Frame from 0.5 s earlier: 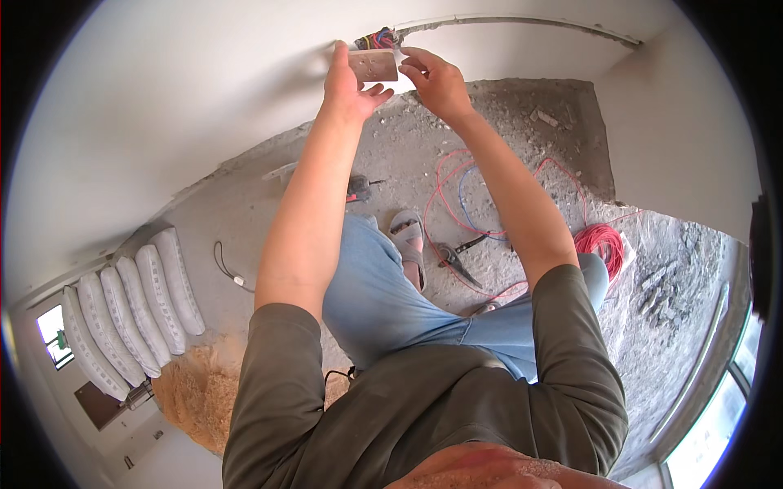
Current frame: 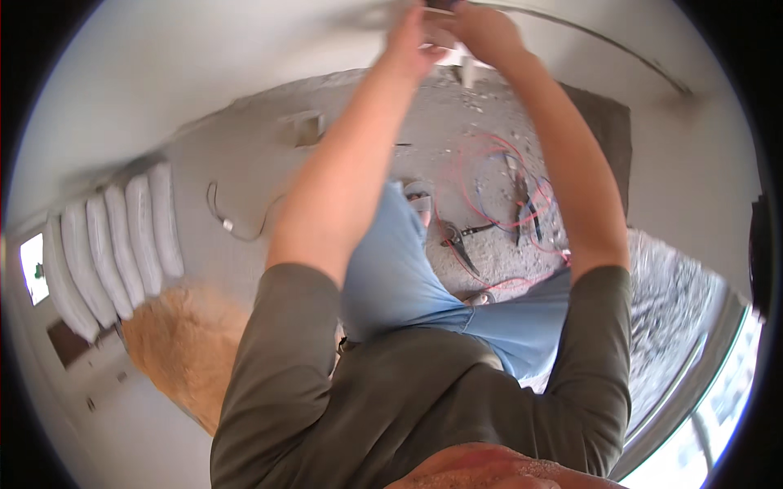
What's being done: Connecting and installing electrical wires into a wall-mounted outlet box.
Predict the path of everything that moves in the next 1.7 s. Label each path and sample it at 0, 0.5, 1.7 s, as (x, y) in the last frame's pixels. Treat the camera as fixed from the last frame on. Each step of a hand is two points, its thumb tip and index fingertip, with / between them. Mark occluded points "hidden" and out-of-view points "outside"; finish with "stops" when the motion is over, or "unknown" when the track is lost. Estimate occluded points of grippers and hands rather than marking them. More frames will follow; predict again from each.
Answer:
white square outlet cover plate: (438, 24) (431, 14) (461, 40)
left hand: (371, 9)/(386, 14) (414, 9)/(408, 25) (486, 10)/(459, 10)
right hand: (414, 34)/(408, 23) (435, 23)/(453, 19) (578, 219)/(578, 211)

